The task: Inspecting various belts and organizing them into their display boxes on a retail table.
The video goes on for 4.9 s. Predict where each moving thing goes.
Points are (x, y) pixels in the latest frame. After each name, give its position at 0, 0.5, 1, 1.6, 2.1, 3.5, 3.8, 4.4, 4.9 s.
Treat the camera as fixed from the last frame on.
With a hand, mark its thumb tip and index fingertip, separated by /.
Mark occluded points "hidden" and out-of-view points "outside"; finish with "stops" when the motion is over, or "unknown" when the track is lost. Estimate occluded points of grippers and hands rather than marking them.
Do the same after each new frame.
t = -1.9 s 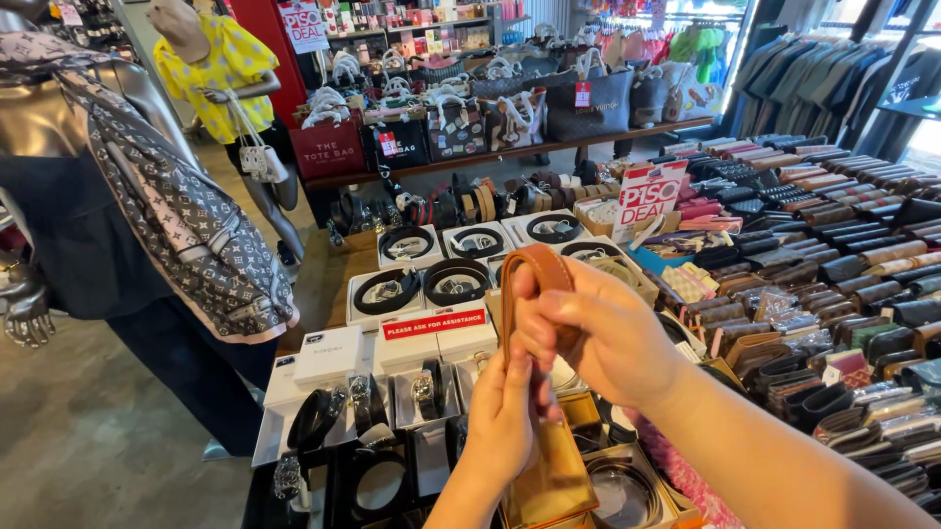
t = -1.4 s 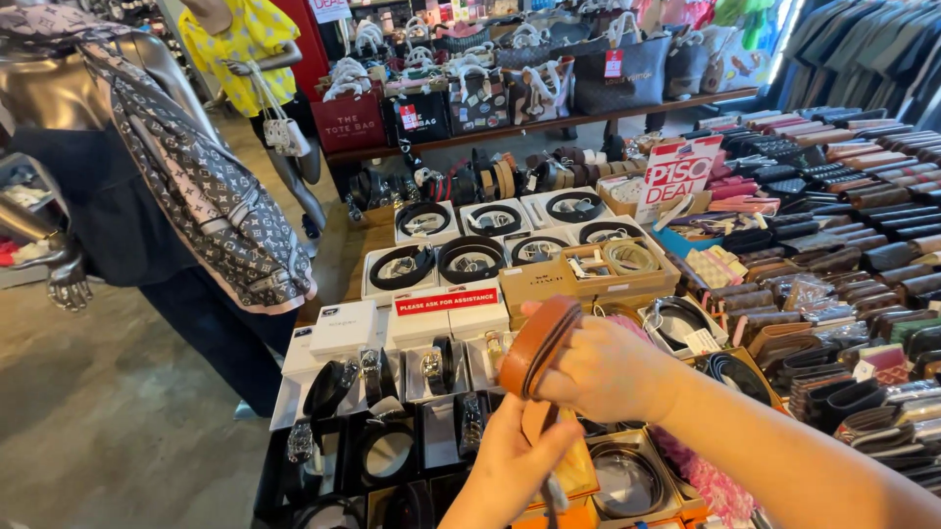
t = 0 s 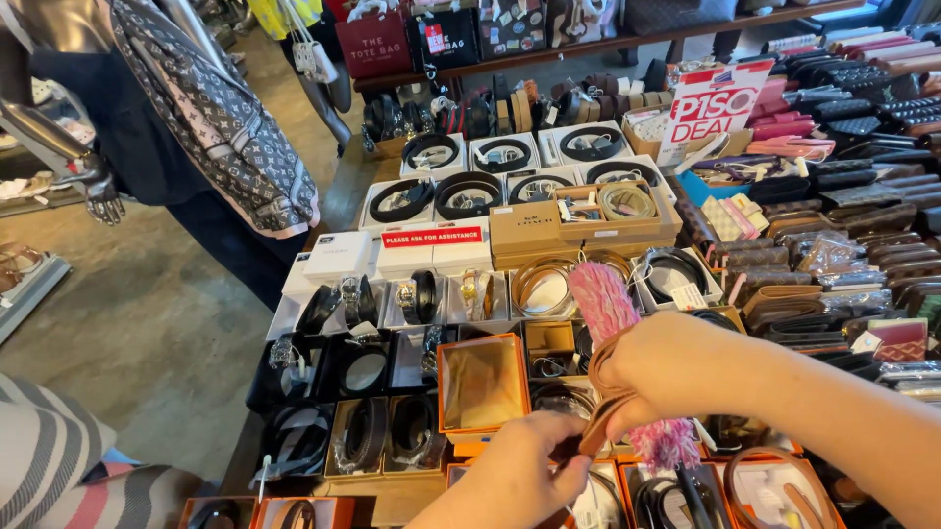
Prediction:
tan leather belt: (603, 397) (618, 371) (614, 415) (618, 420) (615, 409) (542, 392) (508, 357) (426, 356) (434, 390)
left hand: (580, 465)/(589, 442) (584, 460)/(583, 437) (572, 475)/(582, 405) (598, 483)/(581, 461) (591, 492)/(574, 425) (499, 407)/(517, 390) (489, 404)/(516, 423) (421, 379)/(448, 421) (440, 391)/(431, 357)
right hand: (616, 438)/(634, 392) (635, 391)/(663, 368) (653, 467)/(661, 439) (645, 470)/(657, 443) (643, 454)/(654, 430) (565, 355)/(547, 397) (516, 324)/(497, 350) (428, 383)/(416, 365) (477, 381)/(447, 412)

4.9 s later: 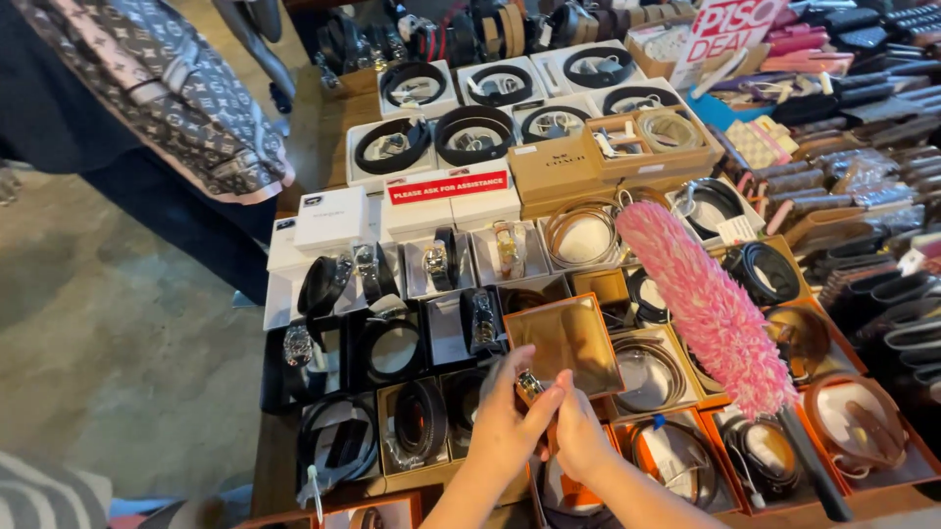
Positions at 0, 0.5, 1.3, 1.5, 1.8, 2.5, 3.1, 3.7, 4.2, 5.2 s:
tan leather belt: (532, 391) (569, 368) (570, 352) (571, 359) (556, 423) outside outside (466, 522) (465, 519) (464, 528)
orange box with tan lining: (565, 347) (565, 347) (560, 356) (566, 354) (554, 407) outside outside stops
left hand: (558, 397)/(531, 355) (537, 337)/(549, 306) (528, 383)/(504, 338) (534, 377)/(509, 330) (501, 445)/(477, 387) outside/(415, 520) outside/(448, 524) outside/(447, 504) outside/(450, 498) (463, 521)/(445, 495)
right hand: (573, 371)/(540, 409) (566, 396)/(568, 361) (560, 374)/(563, 355) (559, 393)/(564, 353) (550, 470)/(539, 405) outside outside (471, 522)/(483, 499) (474, 515)/(480, 483) outside

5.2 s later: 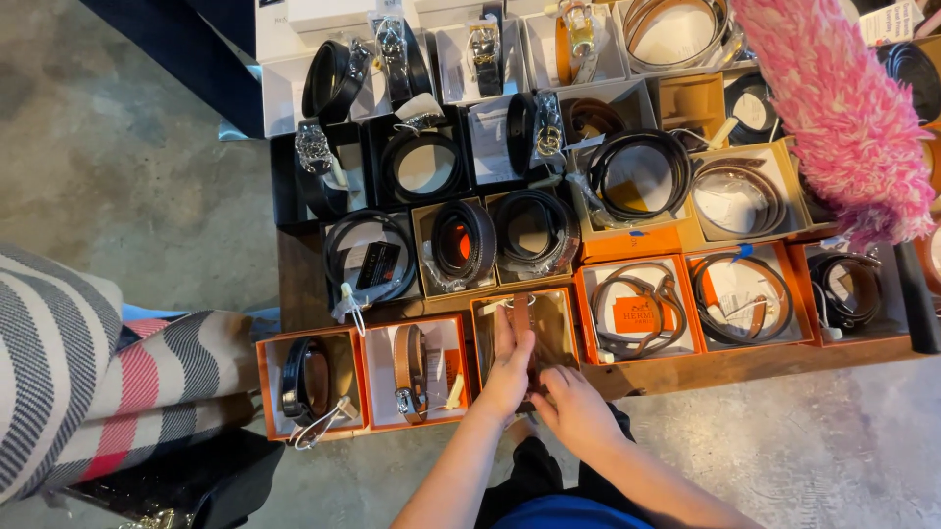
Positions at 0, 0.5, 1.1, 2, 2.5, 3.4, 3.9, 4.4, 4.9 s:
left hand: (526, 331)/(500, 308) (528, 334)/(502, 305) (530, 400)/(514, 348) (536, 402)/(512, 341) (545, 392)/(509, 338) (544, 400)/(515, 310) (538, 398)/(497, 317) (539, 398)/(506, 323) (549, 394)/(512, 307)
right hand: (537, 401)/(541, 386) (536, 398)/(541, 388) (539, 376)/(538, 377) (543, 387)/(531, 328) (523, 335)/(523, 309) (517, 317)/(531, 314) (537, 373)/(534, 355) (537, 381)/(533, 379) (539, 309)/(544, 297)

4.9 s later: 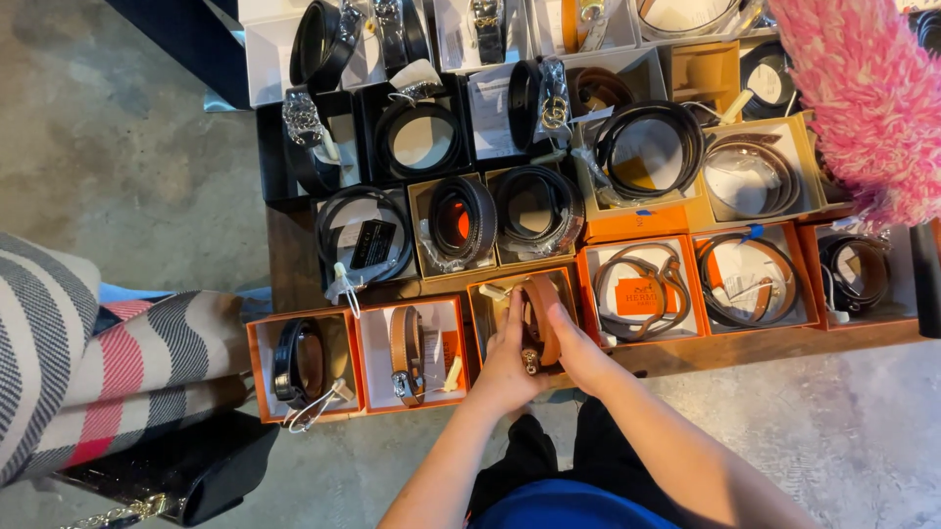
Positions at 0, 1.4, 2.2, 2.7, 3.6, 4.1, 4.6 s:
tan leather belt: (540, 323) (525, 325) (529, 330) (523, 333) (518, 339) (522, 329) (522, 329)
orange box with tan lining: (523, 323) (523, 323) (523, 323) (523, 323) (523, 323) (513, 337) (516, 345)
left hand: (552, 381)/(514, 292) (529, 393)/(514, 328) (528, 391)/(499, 321) (534, 389)/(501, 318) (518, 410)/(488, 334) (423, 429)/(424, 405) (427, 425)/(429, 410)
right hand: (542, 295)/(546, 281) (532, 317)/(526, 308) (536, 317)/(526, 310) (532, 314)/(531, 311) (537, 361)/(534, 338) (560, 402)/(548, 380) (564, 405)/(550, 389)

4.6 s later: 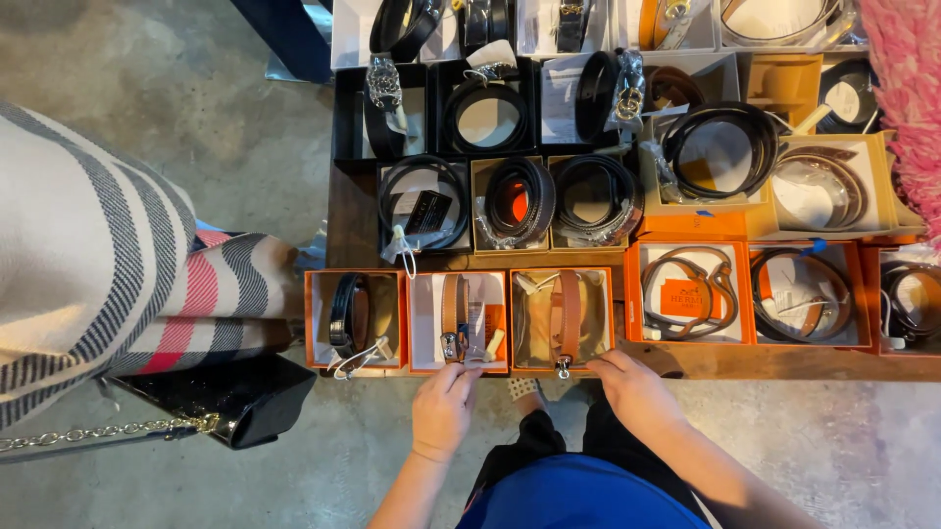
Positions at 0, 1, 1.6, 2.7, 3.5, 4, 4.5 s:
orange box with tan lining: (562, 319) (578, 286) stops
black belt with brown underside: (348, 314) (227, 338) outside outside hidden hidden hidden
left hand: (471, 382)/(475, 368) (173, 429)/(175, 409) unknown
right hand: (603, 381)/(591, 365) (565, 434)/(556, 417) (841, 81)/(725, 141) outside unknown

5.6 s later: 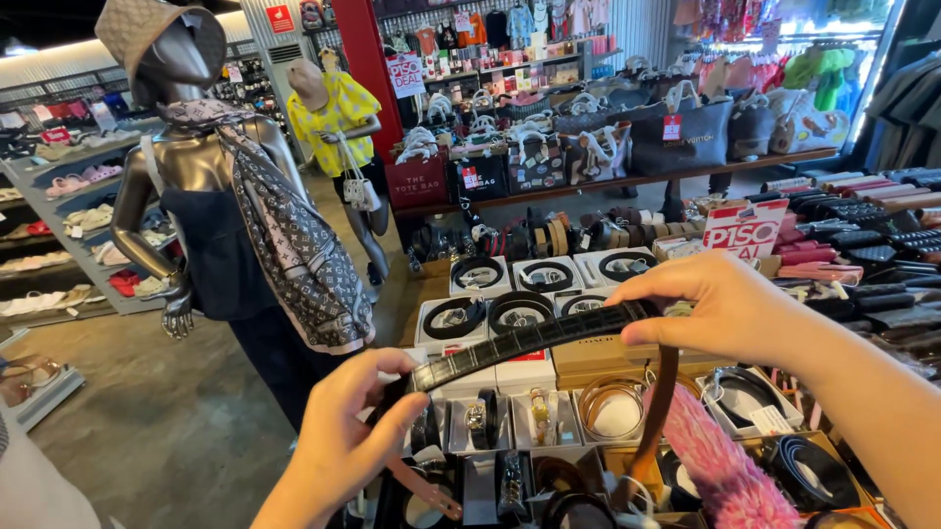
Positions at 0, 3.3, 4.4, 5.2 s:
black belt with brown underside: (526, 339) (642, 288) (712, 340) (653, 172)
left hand: (418, 404)/(414, 372) (450, 253)/(452, 268) (600, 215)/(587, 208) (679, 319)/(659, 295)
right hand: (637, 342)/(620, 306) (908, 447)/(893, 474) (872, 504)/outside (712, 226)/(647, 201)

